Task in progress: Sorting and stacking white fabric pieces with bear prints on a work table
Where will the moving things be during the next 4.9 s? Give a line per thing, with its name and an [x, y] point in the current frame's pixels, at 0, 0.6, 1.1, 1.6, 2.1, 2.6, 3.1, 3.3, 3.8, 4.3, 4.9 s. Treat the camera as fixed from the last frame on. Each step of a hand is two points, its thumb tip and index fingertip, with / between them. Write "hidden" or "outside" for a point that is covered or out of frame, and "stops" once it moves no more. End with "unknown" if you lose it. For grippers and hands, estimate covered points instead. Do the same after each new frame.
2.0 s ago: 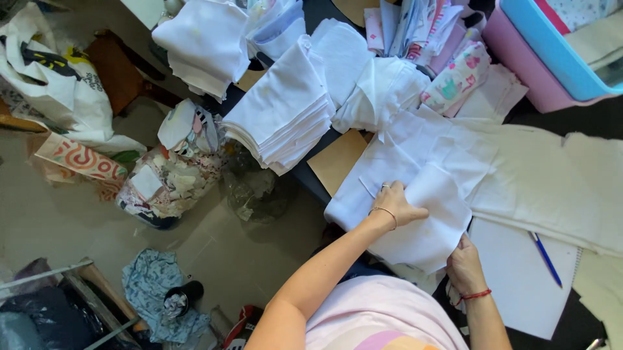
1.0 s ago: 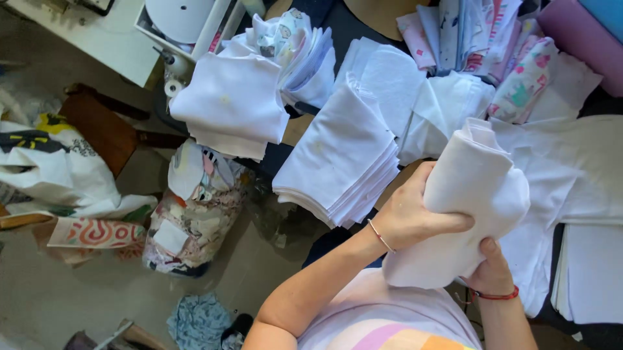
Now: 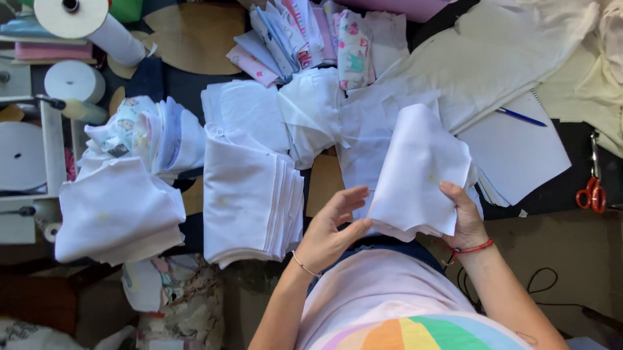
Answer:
folded white fabric stack: [421, 173] [284, 94] [291, 111] stops
thin stack of white fabric panels: [248, 199] [248, 199] [248, 199] [252, 194] [364, 151] [394, 160] [391, 161] [389, 161] [357, 169] [355, 170] [339, 177]
left hand: [368, 222]/[361, 185] [271, 260]/[261, 246] [219, 227]/[199, 218] [236, 206]/[218, 207] [348, 216]/[318, 190] [414, 197]/[413, 188] [415, 197]/[405, 192] [412, 196]/[406, 195] [300, 228]/[297, 229] [415, 205]/[406, 173] [312, 214]/[303, 213]
right hand: [438, 177]/[428, 167] [298, 67]/[310, 67] [325, 112]/[331, 86] [335, 222]/[328, 210] [371, 209]/[359, 177] [423, 188]/[432, 175] [443, 184]/[448, 170] [430, 193]/[426, 188] [423, 192]/[421, 191] [416, 194]/[417, 190] [418, 189]/[413, 179]

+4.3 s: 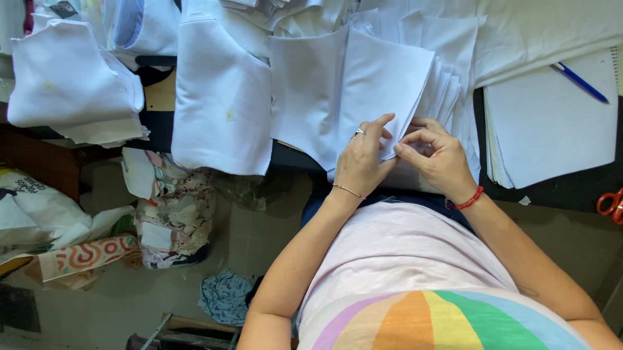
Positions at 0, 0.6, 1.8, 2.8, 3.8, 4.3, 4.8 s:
thin stack of white fabric panels: [336, 97] [315, 103] [321, 97] [327, 98] [314, 97] [313, 101] [313, 92]
thick stack of white fabric panels: [414, 102] [395, 112] [404, 107] [414, 112] [404, 101] [397, 110] [401, 100]
left hand: [394, 157]/[393, 116] [280, 139]/[271, 134] [405, 153]/[399, 151] [333, 131]/[333, 129] [410, 182]/[418, 147] [300, 133]/[282, 119] [374, 140]/[345, 108]
right hand: [399, 144]/[402, 140] [404, 140]/[403, 127] [414, 141]/[416, 138] [415, 144]/[418, 137] [413, 142]/[424, 136] [391, 129]/[400, 118] [400, 133]/[406, 120]

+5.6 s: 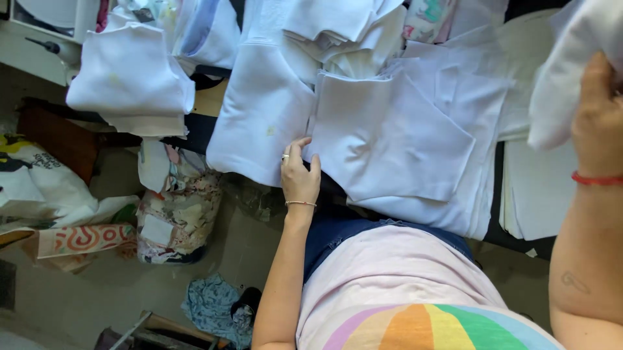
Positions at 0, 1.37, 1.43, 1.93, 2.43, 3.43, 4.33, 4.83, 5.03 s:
thin stack of white fabric panels: [375, 136] [433, 147] [434, 143] [561, 174] [563, 155] [567, 117] stops
thick stack of white fabric panels: [579, 68] [476, 65] stops
stack of wide white fabric cutouts: [261, 117] [261, 117] [261, 117] [261, 117] [261, 117] [462, 151] [452, 145] [418, 148] [405, 152]
left hand: [313, 158]/[309, 142] [396, 158]/[383, 140] [403, 158]/[387, 140] [493, 234]/[509, 218] [262, 132]/[254, 122] [447, 163]/[419, 108] [413, 179]/[416, 133] [324, 159]/[315, 134] [305, 162]/[295, 141]
right hand: [597, 63]/[605, 67] [454, 169]/[479, 138] [457, 171]/[489, 139] [588, 171]/[591, 160] unknown

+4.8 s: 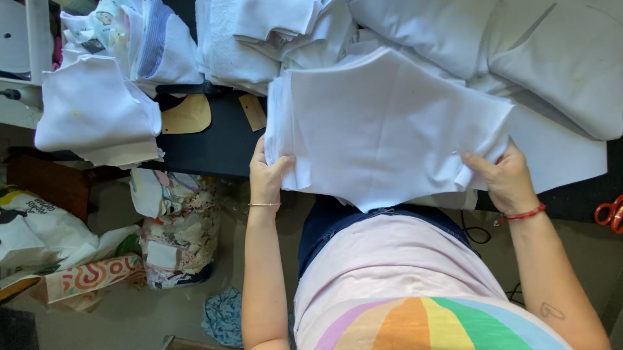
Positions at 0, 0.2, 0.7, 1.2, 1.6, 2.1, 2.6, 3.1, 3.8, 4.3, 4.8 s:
stack of wide white fabric cutouts: [387, 126] [376, 133] [373, 130] [366, 132] [365, 132] [365, 132] [372, 130] [375, 129] stops
left hand: [290, 155]/[279, 131] [275, 161]/[262, 142] [305, 169]/[278, 160] [286, 175]/[274, 174] [307, 177]/[299, 180] [306, 179]/[300, 181] [288, 182]/[273, 179] [290, 183]/[279, 183] [286, 180]/[269, 177] stops
right hand: [464, 154]/[475, 140] [463, 151]/[488, 120] [332, 159]/[326, 148] [322, 164]/[313, 158] [313, 154]/[313, 155] [318, 154]/[318, 158] [320, 160]/[328, 156] [323, 159]/[330, 154] [333, 151]/[339, 155] [331, 151]/[337, 153] [330, 138]/[330, 151]

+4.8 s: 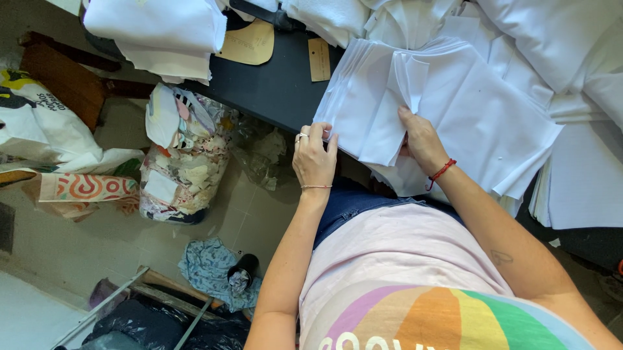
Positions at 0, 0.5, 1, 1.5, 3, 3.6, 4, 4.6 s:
stack of wide white fabric cutouts: [448, 115] [447, 116] [448, 113] [448, 114] [497, 141] [614, 205] outside outside
stack of wide white fabric cutouts: [349, 100] [348, 102] [351, 99] [349, 99] [356, 113] [356, 113] [385, 126] [468, 137]
left hand: [337, 138]/[328, 131] [335, 136]/[327, 136] [388, 157]/[382, 154] [339, 137]/[325, 131] [466, 131]/[451, 115] [559, 190]/[572, 178] [369, 108]/[338, 90] [537, 186]/[532, 145]
right hand: [398, 108]/[389, 124] [402, 109]/[389, 124] [392, 119]/[396, 132] [387, 126]/[393, 133] [537, 165]/[571, 147] outside outside [600, 149]/[538, 142]

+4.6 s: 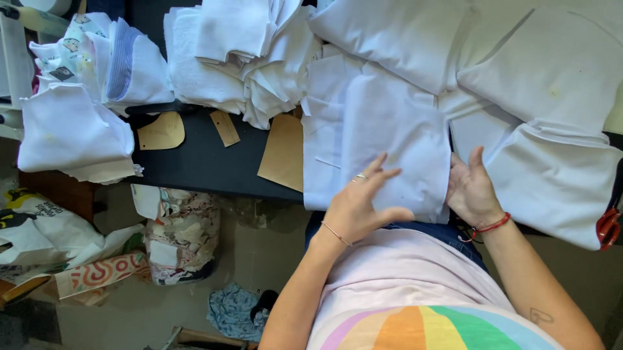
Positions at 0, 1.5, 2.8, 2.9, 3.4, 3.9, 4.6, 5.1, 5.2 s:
thin stack of white fabric panels: [545, 73] [545, 73] [545, 73] [545, 73] [545, 73] [545, 73] outside [595, 71] [595, 71]
stack of wide white fabric cutouts: [555, 185] [555, 185] [451, 165] [441, 163] [357, 172] [363, 165] stops
stack of wide white fabric cutouts: [394, 146] [379, 0] stops
blue pen: hidden hidden hidden hidden hidden hidden [596, 113] [545, 122] [534, 134]
left hand: [402, 211]/[392, 172] [377, 84]/[347, 64] [290, 185]/[299, 171] [284, 174]/[301, 166] [304, 171]/[310, 161] [342, 158]/[346, 136] [443, 202]/[449, 189] [355, 206]/[338, 204] [338, 214]/[318, 212]
right hand: [473, 148]/[428, 149] [458, 162]/[454, 150] [448, 202]/[431, 178] [407, 207]/[391, 185] [362, 170]/[382, 141] [454, 147]/[467, 124] outside [550, 126]/[550, 127] [547, 139]/[547, 138]

